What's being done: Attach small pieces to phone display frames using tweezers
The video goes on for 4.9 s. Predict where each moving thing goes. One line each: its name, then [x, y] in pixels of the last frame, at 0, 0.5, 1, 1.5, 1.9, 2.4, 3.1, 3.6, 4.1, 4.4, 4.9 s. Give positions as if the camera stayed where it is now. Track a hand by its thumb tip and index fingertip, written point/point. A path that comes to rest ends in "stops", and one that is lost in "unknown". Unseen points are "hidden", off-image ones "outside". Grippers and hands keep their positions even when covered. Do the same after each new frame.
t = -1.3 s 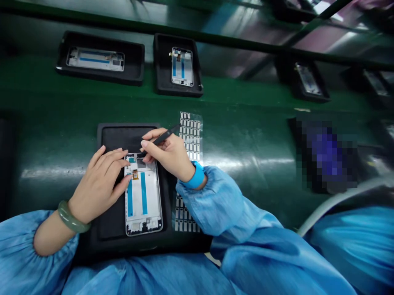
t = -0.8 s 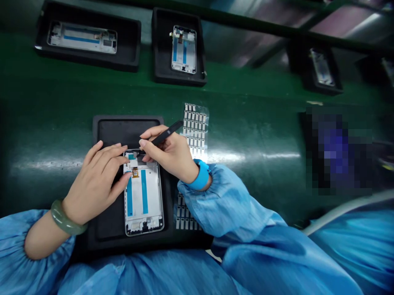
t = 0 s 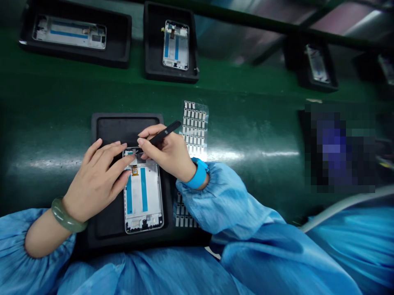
black tweezers: [160, 137] [161, 136] [160, 136] [161, 135] [164, 131] [165, 138] [156, 143] [159, 142] [156, 145] [154, 150] [155, 141]
right hand: [139, 141]/[140, 136] [140, 140]/[141, 136] [140, 140]/[141, 137] [139, 138]/[142, 134] [142, 132]/[147, 130] [144, 139]/[144, 126] [139, 145]/[137, 135] [140, 143]/[139, 136] [140, 144]/[138, 139] [137, 147]/[133, 145] [139, 141]/[137, 137]

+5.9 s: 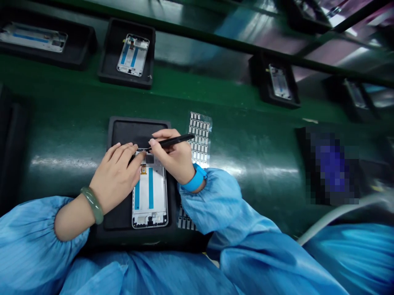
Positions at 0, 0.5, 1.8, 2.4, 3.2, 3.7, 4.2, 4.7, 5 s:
black tweezers: [169, 143] [166, 146] [169, 144] [166, 145] [172, 121] [228, 89] [248, 127] [224, 114] [222, 112]
black tray with phone display frame: [139, 179] [139, 179] [139, 179] [139, 179] [144, 181] [200, 57] stops
black tray with phone display frame: [128, 53] [128, 53] [128, 53] [128, 53] [128, 53] [128, 53] [87, 38] [109, 133] [131, 187]
left hand: [139, 166]/[145, 152] [138, 167]/[145, 152] [139, 166]/[145, 152] [138, 165]/[145, 153] [133, 156]/[139, 140] [105, 92]/[99, 77] [98, 74]/[96, 69] [123, 171]/[129, 163] [150, 237]/[160, 223]
right hand: [152, 142]/[153, 136] [150, 143]/[148, 138] [154, 141]/[155, 134] [152, 144]/[150, 142] [164, 123]/[166, 118] [225, 87]/[225, 89] [261, 116]/[233, 117] [220, 106]/[219, 109] [213, 107]/[215, 109]

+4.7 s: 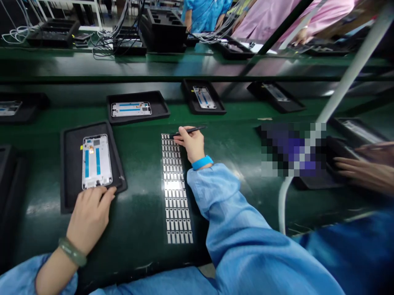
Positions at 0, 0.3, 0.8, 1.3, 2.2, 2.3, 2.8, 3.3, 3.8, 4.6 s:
black tweezers: [186, 132] [186, 131] [186, 132] [166, 143] [133, 160] [133, 159] [133, 160] [133, 160] [133, 161] [141, 154]
black tray with phone display frame: [91, 164] [114, 207] [119, 213] stops
small adhesive piece: hidden hidden hidden [142, 155] [118, 175] [117, 175] [118, 176] [118, 176] [118, 176] hidden
left hand: [110, 197]/[115, 188] [141, 261]/[149, 243] [174, 188]/[175, 172] [147, 167]/[147, 164] [116, 191]/[115, 181] [116, 191]/[116, 183] [116, 191]/[116, 183] [116, 191]/[117, 182] [116, 191]/[118, 180] [117, 187]/[120, 180]
right hand: [180, 127]/[182, 129] [177, 128]/[180, 129] [181, 128]/[182, 128] [158, 139]/[158, 137] [122, 161]/[127, 158] [120, 163]/[126, 159] [118, 166]/[124, 161] [119, 166]/[124, 162] [120, 167]/[124, 163] [126, 158]/[130, 154]

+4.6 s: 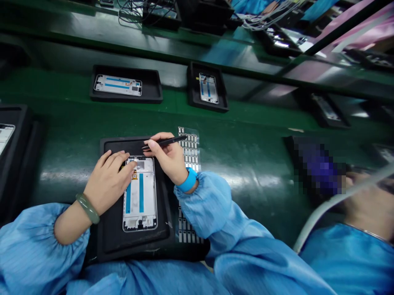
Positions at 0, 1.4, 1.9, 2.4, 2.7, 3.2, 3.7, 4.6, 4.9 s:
black tweezers: [165, 142] [154, 151] [152, 152] [152, 152] [151, 153] [149, 155] [152, 152] [155, 150] [150, 155]
right hand: [148, 143]/[151, 139] [141, 152]/[140, 149] [140, 153]/[140, 150] [140, 153]/[139, 151] [139, 154]/[137, 150] [140, 154]/[136, 149] [141, 153]/[140, 147] [143, 150]/[144, 146] [141, 153]/[139, 148]

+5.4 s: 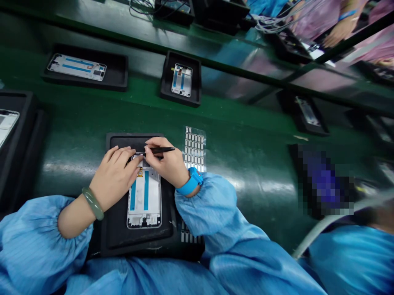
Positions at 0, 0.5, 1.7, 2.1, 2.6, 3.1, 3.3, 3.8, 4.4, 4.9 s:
black tweezers: [157, 151] [150, 149] [157, 145] [167, 133] [222, 122] [249, 116] [252, 128] [228, 134] [201, 134] [196, 135]
black tray with phone display frame: [139, 194] [139, 194] [139, 194] [139, 195] [165, 146] [229, 95] stops
black tray with phone display frame: [181, 79] [181, 79] [181, 79] [181, 79] [181, 79] [181, 79] [181, 79] [162, 67] [143, 151] [126, 201]
clear sheet of small adhesive pieces: [195, 183] [195, 183] [195, 183] [195, 183] [195, 183] [195, 183] [195, 183] [195, 183] [185, 194] [180, 208]
left hand: [137, 167]/[142, 157] [137, 167]/[142, 157] [137, 168]/[142, 157] [135, 167]/[141, 160] [113, 134]/[113, 124] [141, 112]/[137, 95] [148, 100]/[151, 83] [143, 92]/[145, 86] [129, 182]/[134, 176] [144, 214]/[149, 198]
right hand: [147, 150]/[144, 144] [143, 149]/[140, 147] [145, 148]/[146, 142] [165, 137]/[161, 131] [207, 126]/[207, 126] [247, 113]/[238, 116] [254, 121]/[234, 125] [221, 126]/[218, 129] [192, 130]/[189, 132] [183, 131]/[183, 131]

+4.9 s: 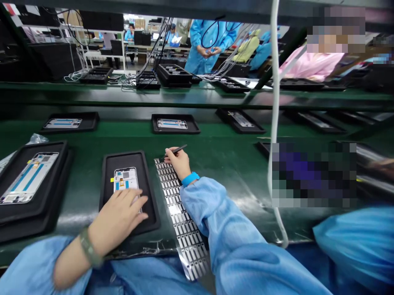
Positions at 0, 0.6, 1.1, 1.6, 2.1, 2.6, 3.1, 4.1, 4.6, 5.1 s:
black tweezers: [176, 151] [171, 154] [173, 153] [166, 148] [141, 159] [148, 153] [144, 153] [138, 159] [138, 164] [137, 165]
small adhesive piece: hidden hidden [158, 161] [148, 158] [130, 168] [131, 164] [128, 158] [121, 170] [123, 174] [124, 175]
left hand: [144, 213]/[147, 200] [165, 182]/[166, 175] [166, 182]/[167, 175] [148, 166]/[150, 164] [133, 174]/[133, 168] [134, 174]/[134, 169] [124, 170]/[123, 159] [112, 181]/[118, 176] [116, 183]/[121, 181] [117, 184]/[121, 182]
right hand: [166, 149]/[167, 151] [163, 152]/[165, 154] [165, 152]/[167, 152] [157, 144]/[158, 143] [131, 161]/[133, 156] [137, 153]/[138, 150] [137, 151]/[137, 149] [127, 160]/[130, 161] [129, 166]/[128, 167] [129, 167]/[128, 166]

